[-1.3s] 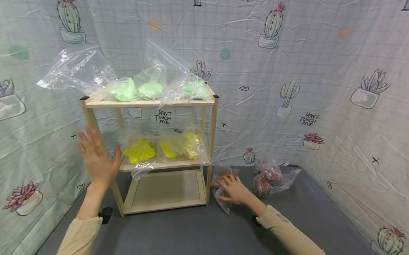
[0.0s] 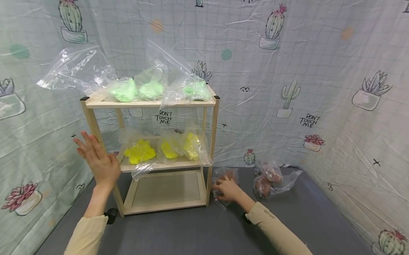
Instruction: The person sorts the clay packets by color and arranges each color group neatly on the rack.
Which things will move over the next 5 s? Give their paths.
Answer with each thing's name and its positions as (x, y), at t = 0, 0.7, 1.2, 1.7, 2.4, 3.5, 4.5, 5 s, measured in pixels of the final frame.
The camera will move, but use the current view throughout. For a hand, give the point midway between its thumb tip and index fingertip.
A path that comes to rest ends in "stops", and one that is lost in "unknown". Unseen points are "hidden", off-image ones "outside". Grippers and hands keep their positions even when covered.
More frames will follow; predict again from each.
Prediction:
brown clay in clear bag: (226, 182) (226, 184) (223, 186) (223, 187) (224, 188) (219, 200) (180, 197) (173, 188)
right hand: (213, 194) (218, 203) (214, 195) (215, 196) (214, 201) (210, 225) (168, 227) (168, 208)

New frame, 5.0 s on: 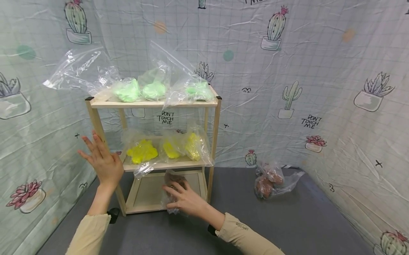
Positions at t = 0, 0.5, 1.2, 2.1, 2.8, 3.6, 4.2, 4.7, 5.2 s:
brown clay in clear bag: (175, 188) (177, 193) (174, 192) (151, 190) stops
right hand: (170, 207) (169, 206) (164, 204) (143, 202) (154, 201) (221, 193) (269, 172) (271, 174) (270, 175)

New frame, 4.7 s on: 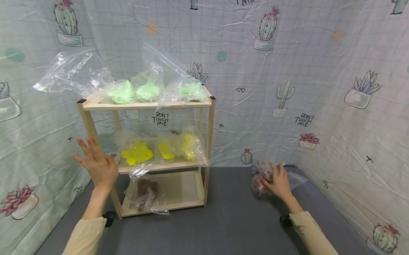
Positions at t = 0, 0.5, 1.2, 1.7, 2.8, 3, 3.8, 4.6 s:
brown clay in clear bag: (268, 173) (268, 173) (268, 173) (270, 172) (269, 172) (267, 174) (257, 179) (213, 197)
right hand: (266, 172) (266, 174) (269, 174) (274, 174) (279, 177) (279, 179) (273, 192) (230, 213)

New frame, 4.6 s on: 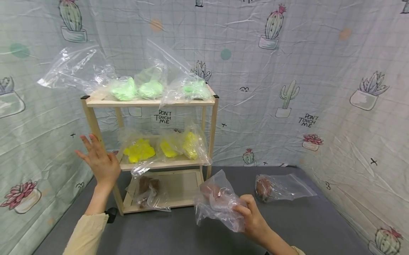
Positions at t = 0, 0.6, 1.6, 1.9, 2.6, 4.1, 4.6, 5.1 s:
brown clay in clear bag: (215, 197) (181, 198) (170, 185) (169, 185) (169, 187) (172, 190) stops
right hand: (232, 213) (190, 205) (170, 183) (169, 186) (170, 200) (214, 198) (257, 184) (277, 175)

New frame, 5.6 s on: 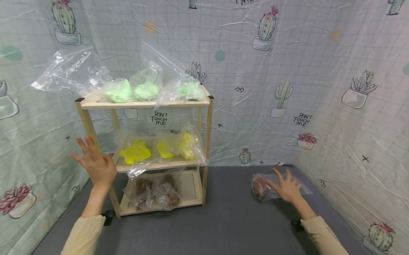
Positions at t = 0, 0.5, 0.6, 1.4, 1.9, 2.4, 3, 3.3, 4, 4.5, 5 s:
brown clay in clear bag: (261, 187) (261, 188) (260, 187) (258, 187) (257, 186) (256, 190) (243, 194) (235, 199) (214, 205) (201, 203) (190, 199)
right hand: (270, 175) (259, 183) (258, 185) (253, 189) (254, 190) (254, 192) (242, 198) (235, 203) (214, 212) (199, 210) (185, 207)

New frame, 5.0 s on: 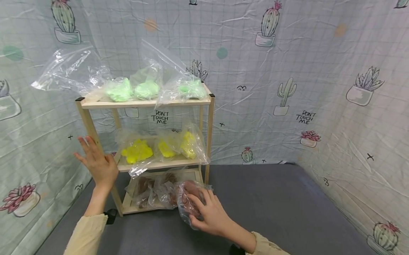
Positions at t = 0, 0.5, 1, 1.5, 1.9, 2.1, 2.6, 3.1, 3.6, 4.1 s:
brown clay in clear bag: (190, 199) (172, 194) (183, 181) (187, 178) (187, 179) (187, 179) (188, 179) (187, 181) stops
right hand: (186, 206) (169, 201) (175, 184) (179, 175) (181, 178) (180, 179) (181, 180) (182, 185) (183, 185) unknown

